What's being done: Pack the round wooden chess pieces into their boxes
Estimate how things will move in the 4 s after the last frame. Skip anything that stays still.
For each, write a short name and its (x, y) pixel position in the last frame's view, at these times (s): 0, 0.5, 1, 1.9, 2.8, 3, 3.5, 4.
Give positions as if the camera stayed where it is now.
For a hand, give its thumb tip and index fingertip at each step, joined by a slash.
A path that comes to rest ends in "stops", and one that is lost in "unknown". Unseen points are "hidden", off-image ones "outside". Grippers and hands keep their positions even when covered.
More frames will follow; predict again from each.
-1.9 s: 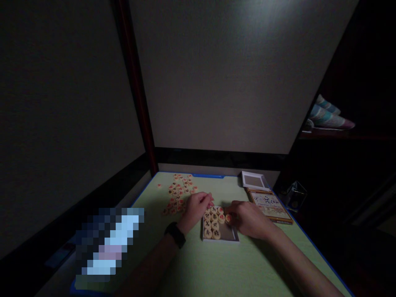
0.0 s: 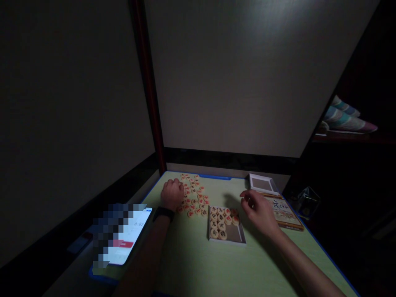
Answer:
left hand: (180, 185)/(179, 185) (180, 189)/(179, 188) (180, 188)/(179, 187) (181, 193)/(185, 191) (192, 194)/(195, 188) (192, 194)/(195, 188) (195, 189)/(197, 186) (188, 190)/(190, 188)
right hand: (244, 200)/(241, 198) (241, 204)/(237, 204) (242, 203)/(237, 202) (248, 208)/(238, 201) (244, 208)/(238, 211) (229, 199)/(221, 197) (207, 197)/(203, 195) (188, 182)/(189, 178)

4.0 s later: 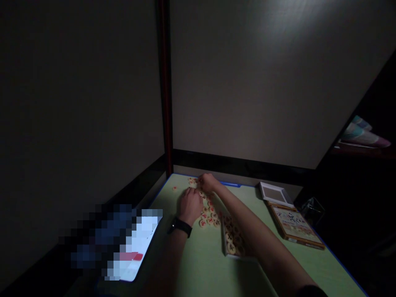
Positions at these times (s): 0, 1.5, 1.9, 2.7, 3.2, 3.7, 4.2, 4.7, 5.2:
round wooden chess piece: hidden (234, 205) (235, 208) (236, 212) (244, 230) hidden hidden hidden hidden
left hand: (198, 196)/(199, 194) (240, 210)/(237, 206) (240, 210)/(236, 208) (244, 219)/(240, 209) (250, 236)/(249, 222) (241, 217)/(239, 215) (240, 216)/(239, 217) (233, 208)/(233, 209) (202, 199)/(205, 199)
right hand: (197, 187)/(197, 183) (260, 240)/(250, 236) (252, 251)/(247, 246) (252, 239)/(246, 235) (247, 235)/(242, 230) (250, 246)/(247, 245) (249, 245)/(244, 241) (250, 246)/(246, 243) (255, 235)/(250, 235)

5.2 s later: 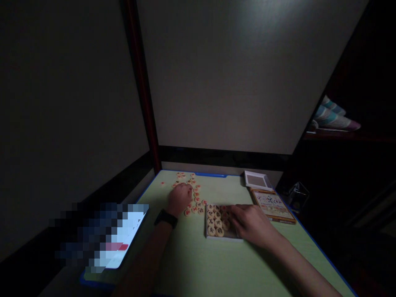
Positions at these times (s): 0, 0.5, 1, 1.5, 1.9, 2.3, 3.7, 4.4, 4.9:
round wooden chess piece, black character: hidden hidden hidden (222, 208) (224, 209) (228, 214) hidden hidden hidden
left hand: (189, 190)/(192, 191) (193, 201)/(192, 199) (192, 190)/(191, 192) (227, 218)/(223, 207) (226, 220)/(226, 209) (230, 216)/(230, 214) (220, 232)/(223, 231) stops
right hand: (234, 217)/(230, 218) (233, 216)/(231, 218) (233, 216)/(231, 218) (228, 215)/(220, 203) (229, 214)/(223, 207) (230, 214)/(226, 216) (233, 235)/(224, 241) (236, 235)/(230, 244) (238, 234)/(231, 243)

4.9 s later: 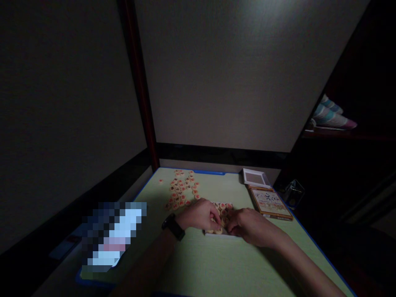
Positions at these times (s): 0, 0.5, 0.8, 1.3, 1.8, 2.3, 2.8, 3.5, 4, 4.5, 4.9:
left hand: (218, 228)/(220, 227) (221, 225)/(227, 225) (220, 224)/(227, 224) (220, 224)/(226, 223) (225, 224)/(226, 223) (224, 224)/(224, 224) (225, 223)/(226, 223) (225, 223)/(227, 222) (225, 221)/(227, 221) (222, 212)/(224, 216) (225, 204)/(225, 210)
right hand: (237, 231)/(229, 239) (235, 229)/(236, 239) (238, 228)/(233, 236) (236, 227)/(235, 237) (237, 227)/(233, 236) (237, 228)/(230, 233) (235, 221)/(226, 223) (238, 222)/(227, 222) (243, 227)/(238, 234) (244, 228)/(237, 233) (234, 212)/(229, 217)

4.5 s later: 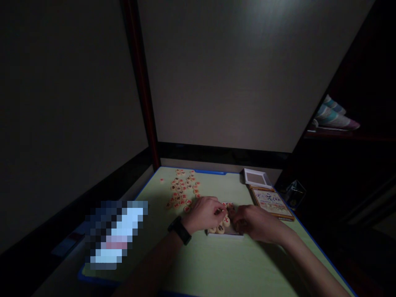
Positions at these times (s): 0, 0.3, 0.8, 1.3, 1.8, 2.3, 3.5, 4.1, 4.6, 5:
round wooden chess piece, black character: hidden (233, 210) (226, 204) hidden hidden hidden hidden hidden hidden hidden
left hand: (223, 212)/(225, 216) (226, 203)/(226, 210) (231, 211)/(230, 201) (184, 191)/(188, 190) (192, 195)/(194, 200) (178, 179)/(180, 183) (180, 182)/(181, 187) (180, 182)/(181, 187) (196, 183)/(198, 190) (216, 200)/(215, 197)
right hand: (245, 228)/(238, 233) (235, 212)/(230, 217) (232, 207)/(224, 203) (221, 193)/(218, 196) (214, 190)/(208, 192) (202, 193)/(200, 195) (193, 199)/(187, 202) (193, 203)/(189, 206) (200, 192)/(195, 190) (212, 201)/(206, 195)

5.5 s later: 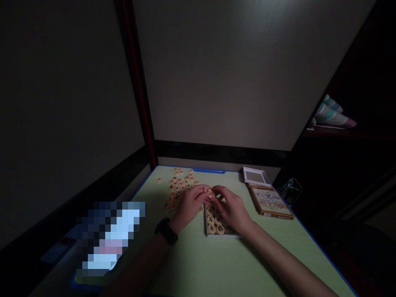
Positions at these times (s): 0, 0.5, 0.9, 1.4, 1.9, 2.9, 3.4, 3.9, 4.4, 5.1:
round wooden chess piece, red character: (206, 190) (205, 187) (205, 190) (207, 195) (208, 194) (221, 217) (233, 217) hidden hidden hidden
left hand: (210, 191)/(211, 189) (207, 184)/(205, 190) (211, 193)/(205, 190) (210, 196)/(212, 190) (213, 197)/(208, 193) (221, 213)/(224, 203) (208, 202)/(207, 208) (208, 202)/(207, 209) (179, 186)/(176, 190) (178, 204)/(181, 203)
right hand: (212, 198)/(210, 191) (215, 199)/(208, 190) (232, 221)/(229, 215) (232, 229)/(229, 219) (238, 227)/(231, 220) (225, 219)/(217, 212) (235, 221)/(232, 217) (234, 223)/(230, 214) (236, 221)/(231, 217) (239, 202)/(243, 211)

